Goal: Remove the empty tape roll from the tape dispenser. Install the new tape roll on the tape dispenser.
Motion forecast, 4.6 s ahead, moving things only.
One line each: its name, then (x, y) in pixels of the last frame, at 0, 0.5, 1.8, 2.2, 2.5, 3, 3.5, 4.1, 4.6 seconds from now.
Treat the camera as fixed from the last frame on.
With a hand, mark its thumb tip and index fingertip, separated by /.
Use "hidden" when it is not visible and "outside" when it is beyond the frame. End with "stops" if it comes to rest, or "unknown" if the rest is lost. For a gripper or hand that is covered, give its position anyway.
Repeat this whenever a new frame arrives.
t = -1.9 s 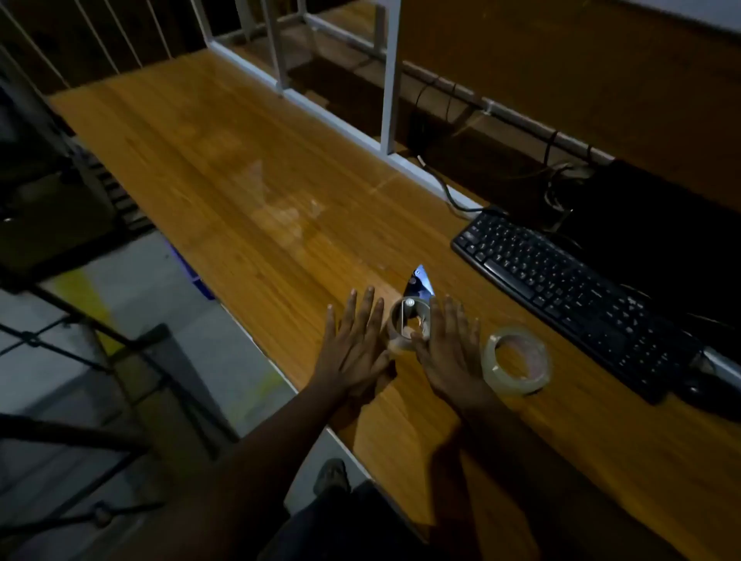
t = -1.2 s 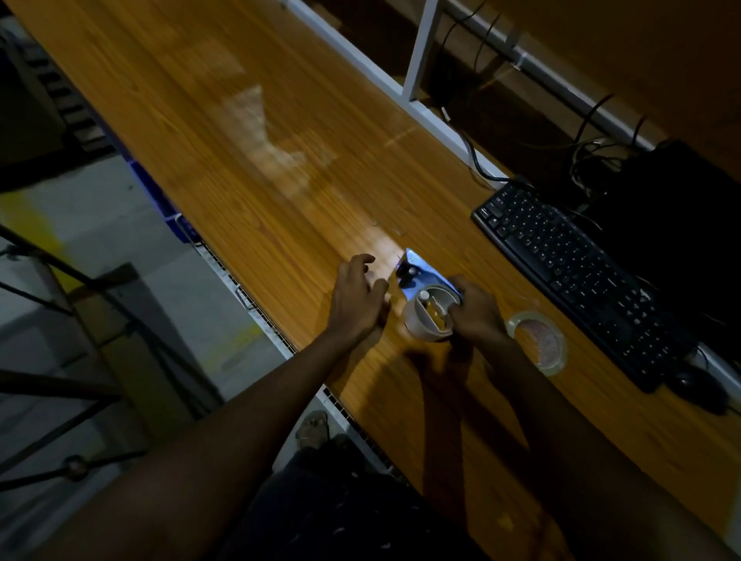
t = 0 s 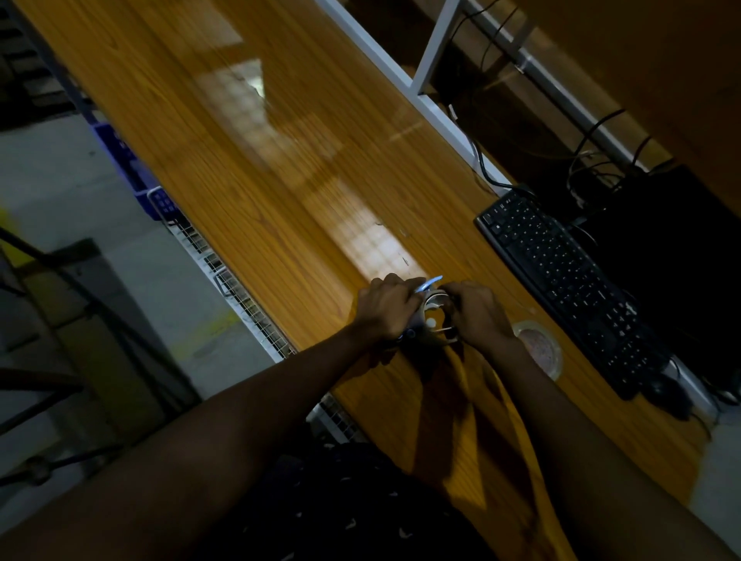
empty cardboard tape roll: (438, 317) (440, 332) (450, 282) (472, 279) (489, 276) (516, 272) (492, 288) (480, 299) (500, 295)
right hand: (452, 303)/(440, 295) (457, 323)/(455, 320) (450, 285)/(451, 247) unknown

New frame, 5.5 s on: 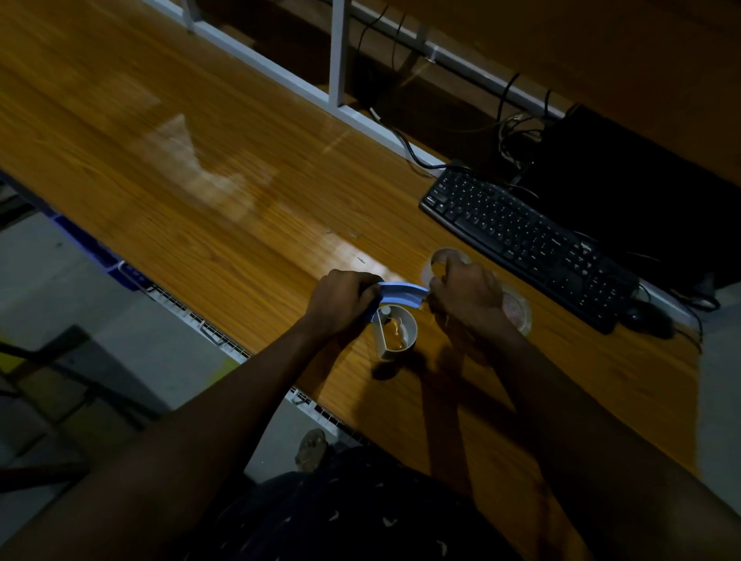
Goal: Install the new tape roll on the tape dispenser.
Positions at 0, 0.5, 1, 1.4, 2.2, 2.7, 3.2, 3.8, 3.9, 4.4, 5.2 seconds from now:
blue tape dispenser: (393, 312) (392, 306) (397, 296) (398, 293) (367, 287) stops
empty cardboard tape roll: (446, 268) (437, 241) (439, 234) stops
full clear tape roll: (502, 316) (502, 316) (502, 316) (498, 314) (430, 263) (410, 276) (386, 293) (377, 289) (375, 289) (384, 295) (386, 307)
left hand: (377, 282)/(381, 282) (372, 282)/(372, 289) (379, 282)/(374, 272) (380, 277)/(376, 266) (417, 298)/(410, 225) (392, 282)/(388, 246) (379, 270)/(366, 256) (336, 267)/(344, 249) (337, 271)/(344, 256) (342, 277)/(344, 273) (343, 287)/(345, 283)
right hand: (437, 279)/(445, 265) (436, 251)/(436, 250) (456, 284)/(495, 254) (460, 313)/(523, 280) (425, 297)/(432, 216) (417, 305)/(417, 223) (410, 317)/(401, 237) (386, 307)/(397, 234) (387, 308)/(397, 234) (390, 312)/(400, 238) (391, 321)/(398, 249)

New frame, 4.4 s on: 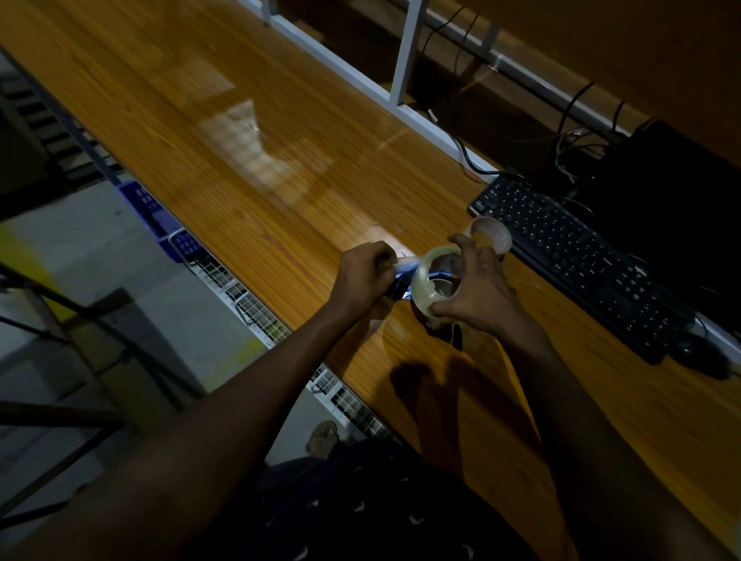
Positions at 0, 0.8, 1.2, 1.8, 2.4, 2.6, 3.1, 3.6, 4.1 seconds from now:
full clear tape roll: (441, 282) (439, 291) (439, 291) (441, 293) (433, 304) stops
left hand: (387, 268)/(391, 264) (387, 277)/(390, 274) (398, 274)/(390, 279) (401, 279)/(390, 292) (392, 285)/(383, 300) (390, 289)/(382, 301) (386, 286)/(375, 305) (386, 279)/(370, 301) (379, 276)/(370, 293)
right hand: (432, 307)/(451, 235) (431, 317)/(447, 247) (431, 316)/(448, 246) (429, 319)/(448, 249) (430, 334)/(437, 265) (439, 336)/(432, 269) (447, 292)/(426, 246) (439, 280)/(423, 253) (439, 282)/(420, 256)

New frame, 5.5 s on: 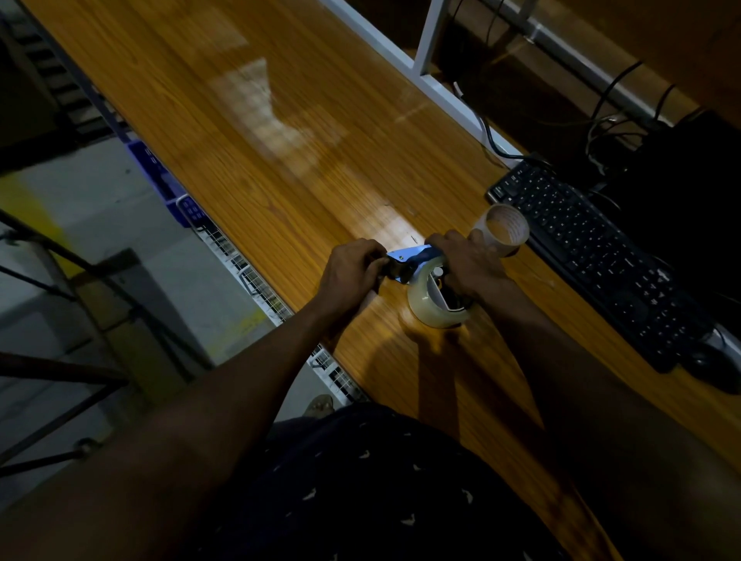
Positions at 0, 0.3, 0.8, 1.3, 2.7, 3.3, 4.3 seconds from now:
right hand: (447, 269)/(430, 241) (444, 270)/(429, 242) (443, 270)/(428, 243) (444, 270)/(430, 243) (452, 263)/(445, 247) stops

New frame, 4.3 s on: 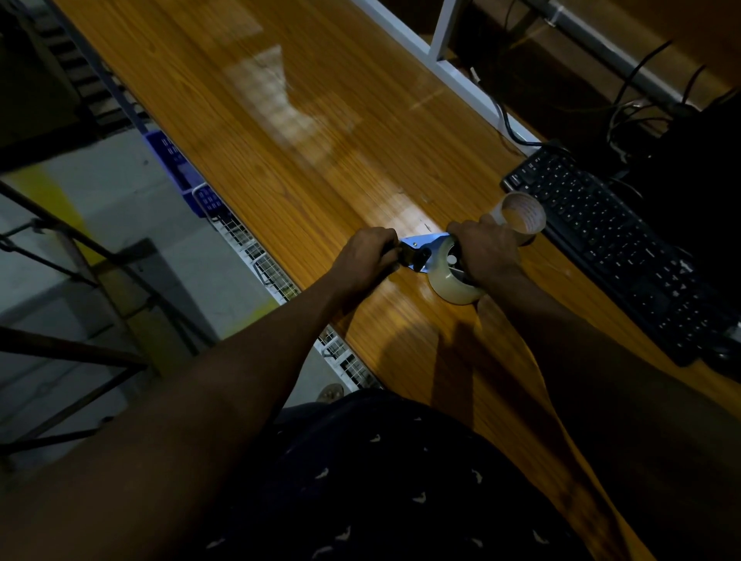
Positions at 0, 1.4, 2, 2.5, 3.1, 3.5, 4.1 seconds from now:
blue tape dispenser: (427, 253) (430, 254) (456, 227) (465, 218) (464, 233) stops
full clear tape roll: (456, 272) (458, 275) (477, 269) (482, 266) (483, 279) stops
left hand: (395, 254)/(392, 259) (402, 235)/(393, 252) (424, 206)/(428, 203) (447, 185)/(446, 187) (469, 194)/(452, 201) (467, 197)/(448, 197) (474, 193)/(449, 206)
right hand: (466, 256)/(460, 236) (464, 253)/(462, 242) (481, 245)/(466, 240) (473, 247)/(464, 239) (477, 261)/(465, 251) stops

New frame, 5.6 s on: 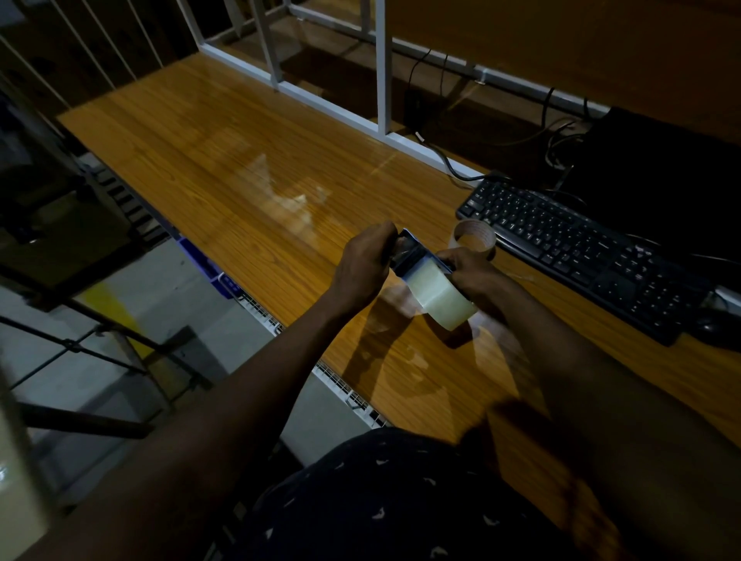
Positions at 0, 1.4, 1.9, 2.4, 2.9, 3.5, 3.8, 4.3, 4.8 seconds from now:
blue tape dispenser: (418, 261) (413, 267) (412, 267) (411, 262) (414, 264) (415, 263) (415, 264) (416, 263) (414, 243)
full clear tape roll: (441, 296) (441, 301) (440, 302) (437, 298) (439, 299) (439, 297) (441, 298) (442, 298) (434, 281)
left hand: (390, 239)/(391, 252) (389, 238)/(379, 246) (389, 241)/(378, 247) (390, 236)/(380, 239) (395, 234)/(391, 238) (395, 228)/(391, 240) (393, 236)/(393, 226) (390, 243)/(391, 220) (383, 220)/(373, 203)
right hand: (434, 280)/(424, 275) (436, 284)/(425, 279) (436, 284)/(425, 279) (436, 280)/(422, 273) (434, 284)/(422, 275) (433, 283)/(421, 276) (433, 282)/(423, 276) (432, 283)/(425, 275) (433, 267)/(425, 257)

